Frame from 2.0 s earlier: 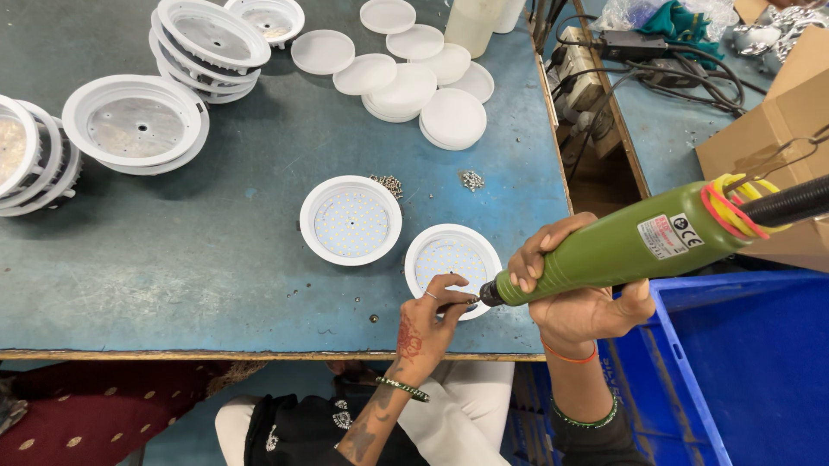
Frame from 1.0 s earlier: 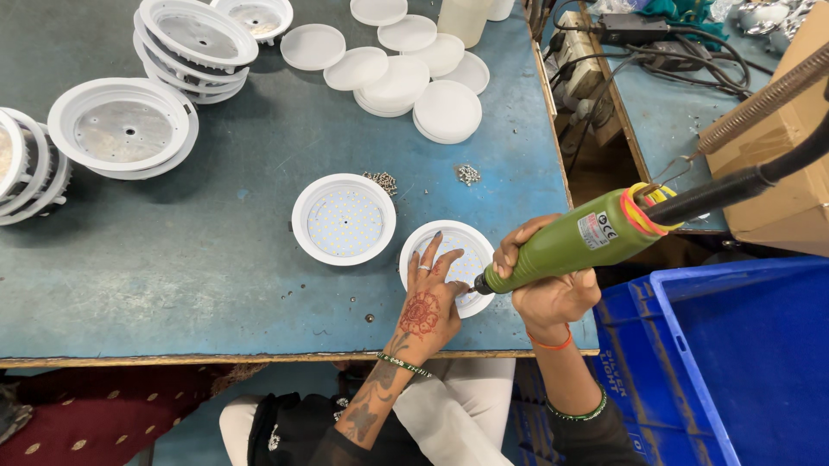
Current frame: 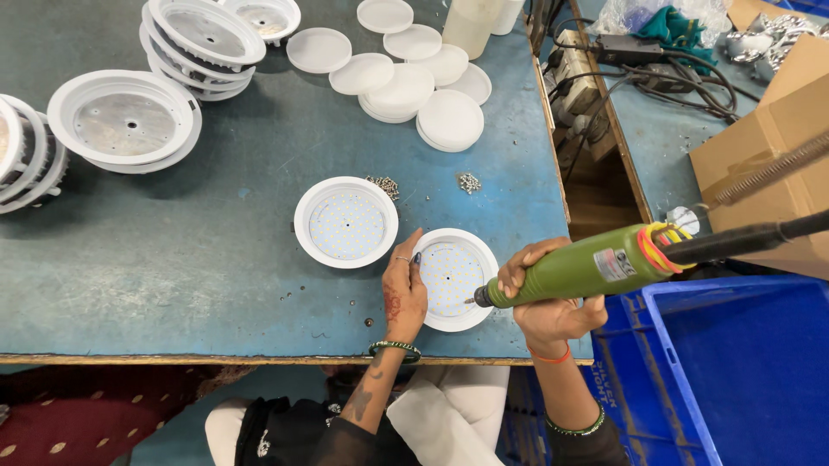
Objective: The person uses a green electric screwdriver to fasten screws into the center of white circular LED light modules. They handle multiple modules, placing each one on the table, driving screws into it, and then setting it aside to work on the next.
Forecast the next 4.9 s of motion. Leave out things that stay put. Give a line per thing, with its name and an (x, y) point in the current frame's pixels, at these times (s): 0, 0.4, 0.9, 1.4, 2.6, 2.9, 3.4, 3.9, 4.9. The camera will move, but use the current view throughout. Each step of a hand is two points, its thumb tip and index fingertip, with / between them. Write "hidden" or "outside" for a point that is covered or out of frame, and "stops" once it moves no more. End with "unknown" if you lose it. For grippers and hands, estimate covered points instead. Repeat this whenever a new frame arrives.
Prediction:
green electric screwdriver: (586, 265) (579, 263) (623, 253) (622, 245) (612, 241) (609, 239) (592, 224) (582, 231) (606, 222)
white round LED light module: (346, 223) (346, 223) (346, 223) (350, 222) (228, 208) stops
left hand: (413, 261)/(419, 230) (416, 259)/(424, 228) (404, 279)/(411, 244) (370, 255)/(374, 234) (364, 197)/(360, 193) (372, 218)/(372, 214) (423, 284)/(420, 277) (437, 294)/(434, 286) (465, 285)/(461, 267)
right hand: (608, 296)/(533, 264) (602, 292)/(532, 258) (658, 292)/(573, 254) (659, 282)/(577, 244) (641, 276)/(560, 242) (643, 274)/(562, 238) (632, 267)/(540, 227) (628, 266)/(519, 240) (640, 260)/(557, 220)

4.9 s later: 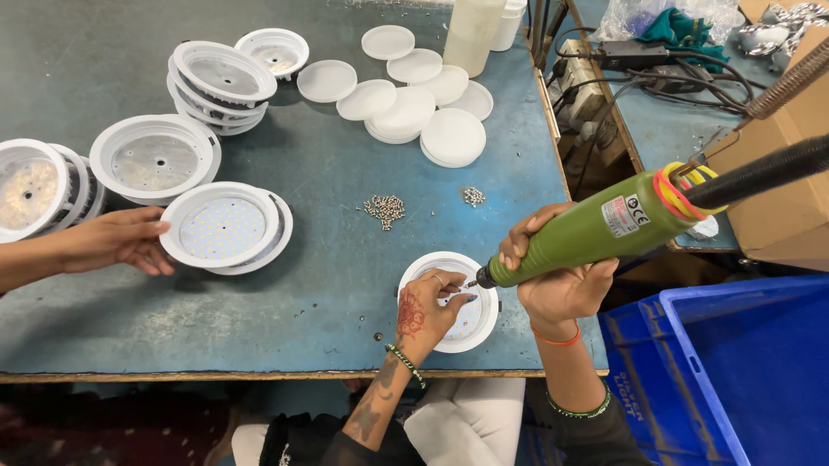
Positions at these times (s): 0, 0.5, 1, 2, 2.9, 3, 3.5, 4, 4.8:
green electric screwdriver: (591, 230) (604, 228) (607, 227) (492, 202) (474, 204) (474, 203) (547, 182) (577, 210) (550, 191)
white round LED light module: (448, 302) (448, 302) (448, 302) (448, 302) (449, 300) (448, 299) (451, 301) (411, 307) (389, 297)
left hand: (468, 297)/(463, 280) (460, 290)/(468, 279) (461, 291)/(471, 281) (407, 283)/(430, 272) (411, 287)/(416, 255) (412, 287)/(416, 254) (386, 260)/(386, 243) (368, 294)/(366, 287) (344, 295)/(341, 290)
right hand: (622, 266)/(546, 231) (639, 266)/(548, 230) (644, 266)/(551, 231) (521, 229)/(462, 205) (501, 220)/(447, 211) (501, 219)/(446, 212) (582, 201)/(511, 190) (616, 239)/(539, 218) (599, 227)/(497, 209)

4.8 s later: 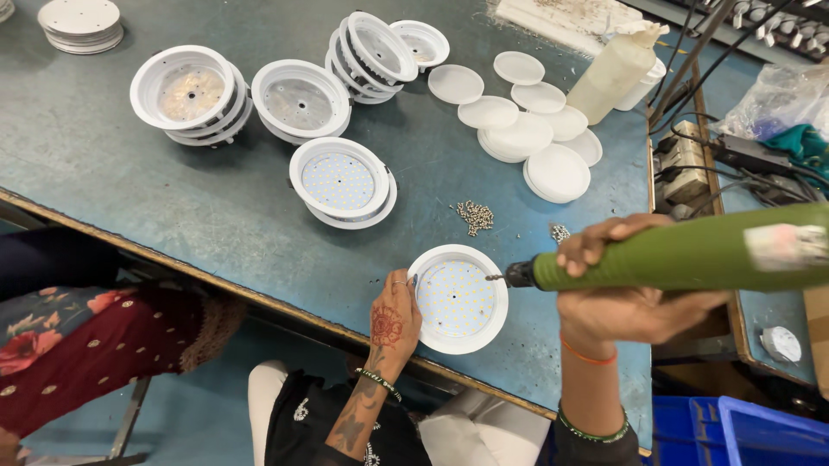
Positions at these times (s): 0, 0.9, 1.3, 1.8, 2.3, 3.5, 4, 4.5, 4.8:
green electric screwdriver: (686, 255) (659, 233) (604, 263) (599, 260) (631, 271) (689, 277) (707, 284) (715, 283) (707, 278)
white round LED light module: (456, 299) (464, 307) (484, 323) stops
left hand: (412, 282)/(409, 276) (429, 279)/(423, 276) (446, 291)/(444, 288) (447, 300)/(449, 287) (447, 311)/(449, 295) (453, 293)/(447, 292) (466, 235)/(467, 231) (467, 264)/(458, 248) (498, 314)/(480, 288)
right hand: (732, 306)/(618, 254) (686, 274)/(605, 228) (630, 293)/(568, 255) (629, 285)/(560, 255) (658, 300)/(570, 275) (735, 310)/(620, 284) (755, 320)/(640, 286) (774, 326)/(644, 287) (755, 324)/(621, 282)

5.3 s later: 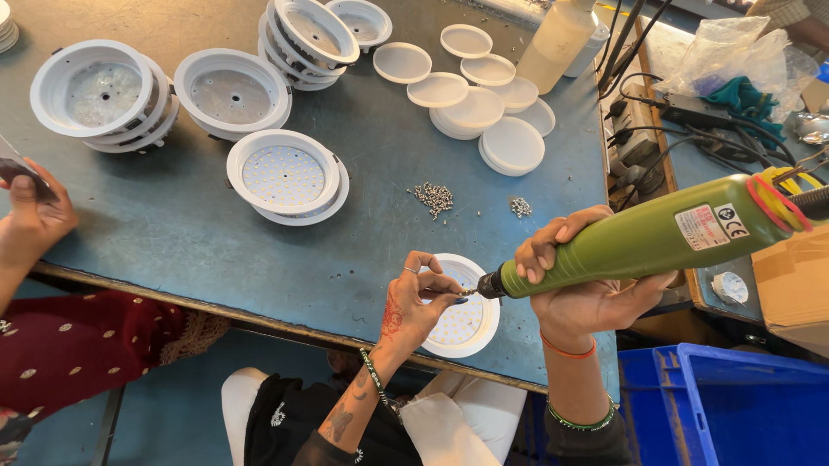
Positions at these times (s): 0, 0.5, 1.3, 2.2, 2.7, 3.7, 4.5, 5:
green electric screwdriver: (637, 241) (635, 242) (563, 234) (548, 226) (566, 237) (569, 226) (590, 244) (616, 259)
left hand: (459, 294)/(439, 273) (465, 291)/(456, 275) (443, 285)/(461, 285) (437, 294)/(447, 260) (425, 281)/(427, 267) (424, 288)/(431, 272) (430, 284)/(438, 267) (443, 286)/(455, 271)
right hand: (685, 281)/(568, 252) (677, 282)/(565, 246) (590, 261)/(530, 227) (581, 245)/(512, 233) (590, 262)/(526, 236) (605, 244)/(528, 238) (624, 272)/(541, 251) (655, 293)/(559, 270)

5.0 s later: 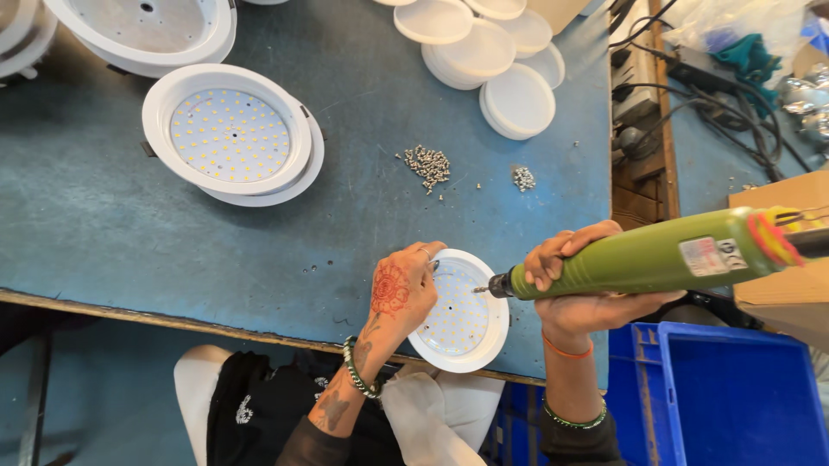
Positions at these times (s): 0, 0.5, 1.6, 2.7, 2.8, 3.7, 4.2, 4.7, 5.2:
green electric screwdriver: (641, 258) (629, 256) (617, 259) (683, 326) (676, 327) (687, 359) (680, 346) (681, 349) (669, 301)
white round LED light module: (455, 311) (454, 306) (455, 310) (468, 302) (467, 301) (473, 310) (471, 308) stops
right hand: (686, 304)/(570, 261) (677, 302)/(564, 253) (656, 297)/(551, 259) (718, 375)/(603, 307) (713, 377)/(600, 310) (727, 403)/(610, 331) (718, 398)/(601, 327) (715, 407)/(602, 317) (719, 343)/(596, 305)

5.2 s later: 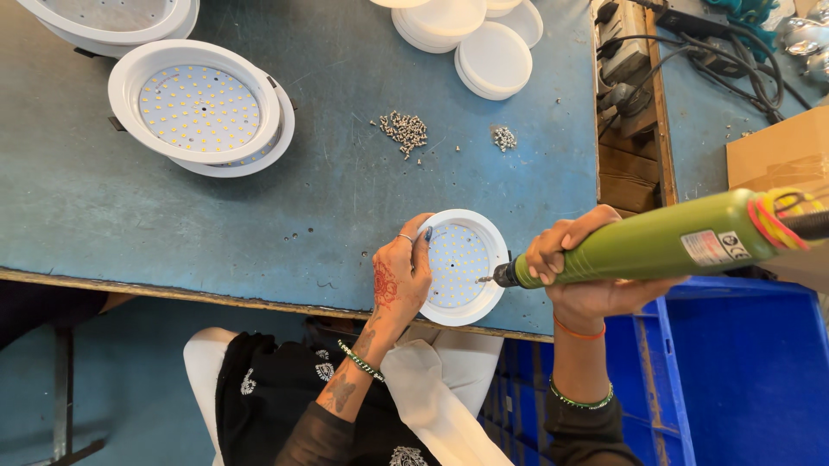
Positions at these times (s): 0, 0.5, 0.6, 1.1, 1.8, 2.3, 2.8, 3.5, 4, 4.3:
green electric screwdriver: (648, 243) (644, 248) (640, 247) (639, 257) (694, 270) (688, 265) (695, 253) (666, 253) (612, 259) (611, 284)
left hand: (424, 233)/(431, 215) (429, 231)/(437, 214) (429, 228)/(437, 211) (426, 223)/(431, 204) (460, 277)/(470, 263) (461, 232)/(463, 203) (425, 243)/(428, 218) (420, 235)/(424, 214) stops
right hand: (699, 281)/(578, 255) (689, 280)/(573, 258) (690, 279)/(576, 253) (691, 289)/(572, 261) (746, 316)/(613, 264) (737, 310)/(607, 262) (742, 297)/(642, 214) (706, 303)/(600, 234) (644, 309)/(559, 230) (633, 331)/(561, 246)

